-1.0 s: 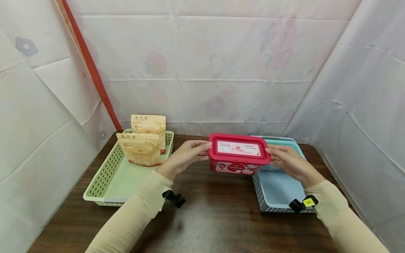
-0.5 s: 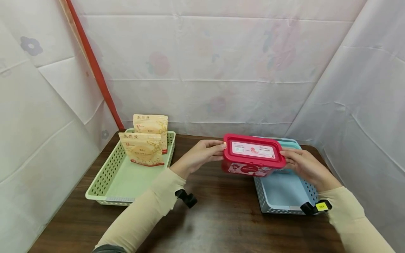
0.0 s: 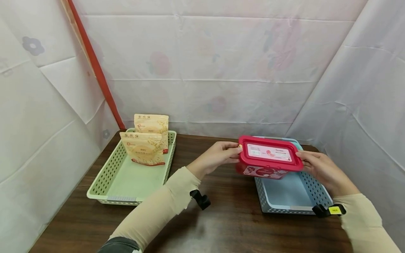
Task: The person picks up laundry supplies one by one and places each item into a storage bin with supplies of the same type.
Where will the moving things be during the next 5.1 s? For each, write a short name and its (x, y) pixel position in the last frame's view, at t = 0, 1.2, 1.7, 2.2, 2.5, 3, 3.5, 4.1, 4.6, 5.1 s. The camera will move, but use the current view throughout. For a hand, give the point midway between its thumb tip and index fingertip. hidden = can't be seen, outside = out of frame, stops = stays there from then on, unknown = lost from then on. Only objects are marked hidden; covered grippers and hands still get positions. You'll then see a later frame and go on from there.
red plastic laundry pod box: (269, 157) (299, 167) (299, 170) (295, 173) (293, 175) (293, 177) stops
left hand: (236, 148) (266, 159) (267, 164) (265, 167) (264, 170) (264, 172) (263, 172) (262, 172) stops
right hand: (290, 152) (322, 163) (319, 167) unknown

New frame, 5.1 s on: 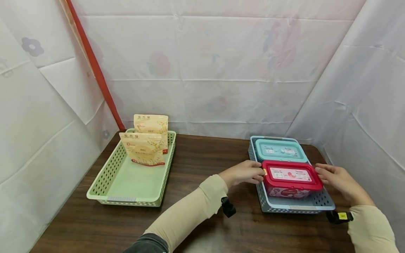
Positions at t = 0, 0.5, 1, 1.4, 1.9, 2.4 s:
left hand: (259, 169) (259, 168) (252, 162) (245, 158) (232, 150) (215, 142)
right hand: (313, 167) (314, 164) (310, 160) (298, 156) (274, 152) (251, 146)

